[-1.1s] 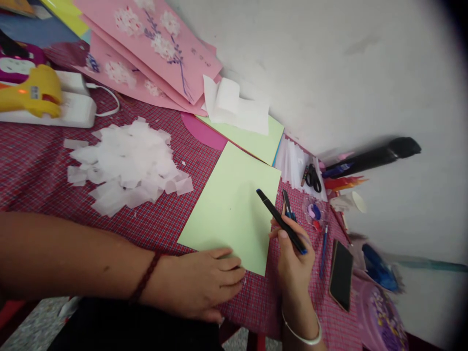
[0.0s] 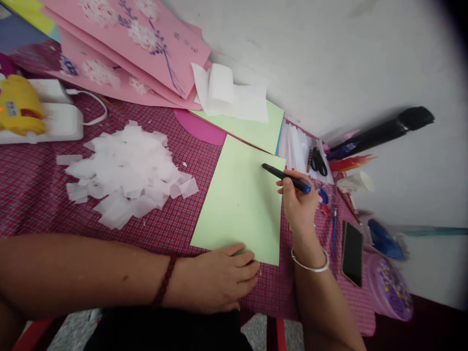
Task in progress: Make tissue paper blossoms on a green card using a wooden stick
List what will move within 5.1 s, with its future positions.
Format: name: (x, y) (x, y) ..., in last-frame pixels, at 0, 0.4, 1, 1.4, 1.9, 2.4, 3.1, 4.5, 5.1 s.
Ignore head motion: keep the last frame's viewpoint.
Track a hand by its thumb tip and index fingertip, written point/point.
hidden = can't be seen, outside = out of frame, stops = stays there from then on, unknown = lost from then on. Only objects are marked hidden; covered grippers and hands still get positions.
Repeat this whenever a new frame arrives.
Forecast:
black marker with blue end: (286, 177) (282, 184) (273, 204) (269, 226) (268, 283) (301, 325) (292, 275) (345, 306) (297, 196)
left hand: (242, 309)/(256, 280) (243, 308)/(258, 280) (243, 307)/(256, 281) (243, 305)/(256, 281) (242, 315)/(250, 299) outside/(224, 343) (236, 329)/(227, 319) (197, 242)/(203, 242) (189, 239)/(200, 236)
right hand: (286, 179)/(286, 173) (283, 184)/(280, 180) (273, 201)/(269, 200) (269, 222)/(264, 221) (268, 273)/(261, 265) (306, 299)/(294, 297) (284, 273)/(285, 255) (335, 288)/(327, 282) (291, 198)/(286, 195)

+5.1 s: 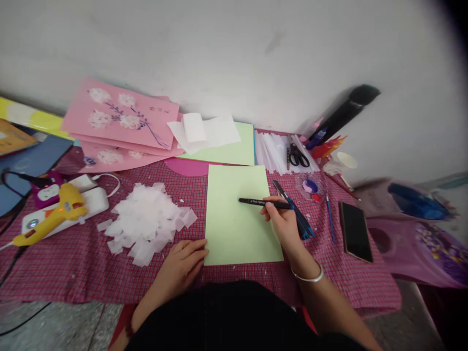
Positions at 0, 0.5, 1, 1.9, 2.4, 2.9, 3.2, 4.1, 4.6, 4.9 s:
black marker with blue end: (265, 203) (278, 201) (251, 197) (278, 203) (264, 152) stops
thin blue paintbrush: (331, 218) (331, 218) (331, 218) (331, 218) (331, 218) (331, 218) (330, 214) (327, 202) (355, 202) (335, 199)
right hand: (267, 203)/(265, 201) (280, 200)/(278, 199) (246, 204)/(246, 200) (278, 214)/(277, 204) (270, 173)/(268, 162) (264, 196)/(261, 189) (289, 192)/(287, 188) (320, 214)/(321, 205) (347, 217)/(343, 206) (334, 212)/(328, 206)

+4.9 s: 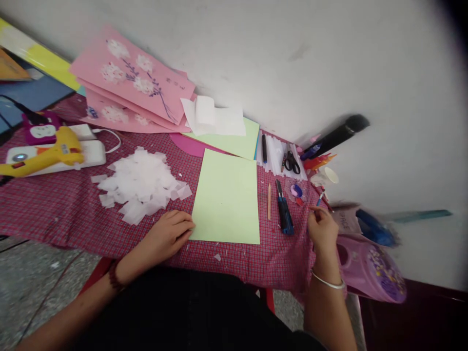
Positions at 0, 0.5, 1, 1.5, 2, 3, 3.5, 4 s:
thin blue paintbrush: (318, 205) (310, 211) (307, 211) (308, 217) stops
left hand: (192, 230)/(197, 230) (192, 230)/(196, 229) (192, 230)/(196, 229) (194, 230)/(197, 232) (191, 242)/(193, 244) (159, 167)/(152, 172) (109, 130)/(108, 139) (57, 166)/(39, 167)
right hand: (315, 216)/(310, 211) (306, 219)/(302, 217) (306, 223)/(301, 222) (305, 226)/(306, 229) unknown

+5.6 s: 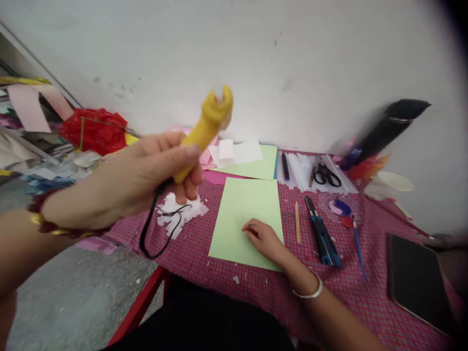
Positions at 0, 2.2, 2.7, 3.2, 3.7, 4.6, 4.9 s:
yellow hot glue gun: (209, 122) hidden (269, 195) stops
left hand: (190, 139)/(189, 162) (250, 264)/(246, 261) stops

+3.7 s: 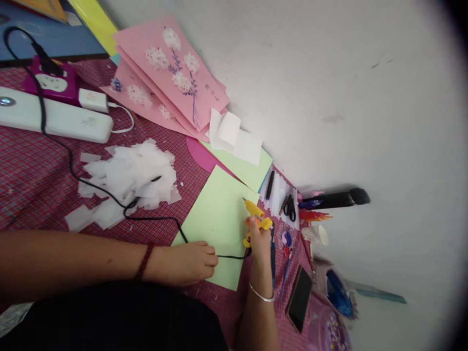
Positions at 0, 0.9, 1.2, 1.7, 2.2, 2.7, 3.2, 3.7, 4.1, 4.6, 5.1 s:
yellow hot glue gun: (256, 215) (259, 215) (256, 216) (257, 216) (256, 216) (256, 214) (258, 215) (256, 216) (257, 216) (257, 219) (267, 221)
left hand: (206, 279)/(204, 276) (206, 279)/(203, 277) (206, 279)/(203, 277) (206, 278)/(203, 276) (205, 278)/(203, 276) (206, 279)/(203, 277) (206, 278)/(203, 276) (206, 279)/(203, 277) (206, 279)/(203, 276) (206, 277)/(203, 276) (243, 252)/(246, 244)
right hand: (252, 216)/(249, 222) (253, 217)/(252, 224) (251, 218)/(249, 224) (251, 218)/(249, 224) (253, 218)/(248, 225) (253, 216)/(249, 221) (254, 217)/(250, 223) (253, 218)/(249, 224) (255, 218)/(249, 226) (254, 219)/(249, 229) (272, 235)/(251, 220)

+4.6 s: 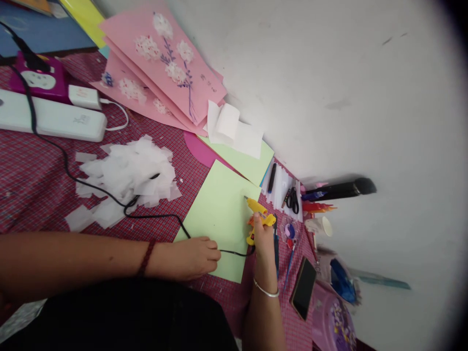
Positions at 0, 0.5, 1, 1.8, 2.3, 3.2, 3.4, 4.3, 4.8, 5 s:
yellow hot glue gun: (259, 212) (269, 214) (229, 182) (229, 176) (230, 182) (231, 179) (227, 175) (236, 212) (233, 204) (233, 205)
translucent glue stick: hidden hidden hidden (278, 208) (258, 221) (247, 217) (246, 214) (255, 240) (251, 236) (249, 236)
left hand: (210, 271)/(208, 270) (246, 246)/(248, 238) (224, 207)/(216, 205) (226, 198)/(229, 200) (225, 197)/(226, 204) (226, 195)/(220, 201) (223, 195)/(214, 197) (231, 231)/(217, 235) (230, 220)/(221, 225) (230, 222)/(220, 224)
right hand: (256, 212)/(251, 222) (274, 228)/(253, 214) (283, 199)/(278, 195) (284, 223)/(273, 215) (269, 244)/(258, 234) (260, 242)/(248, 235) (259, 239)/(248, 236) (254, 241)/(244, 247) (254, 244)/(245, 251) (254, 242)/(244, 247)

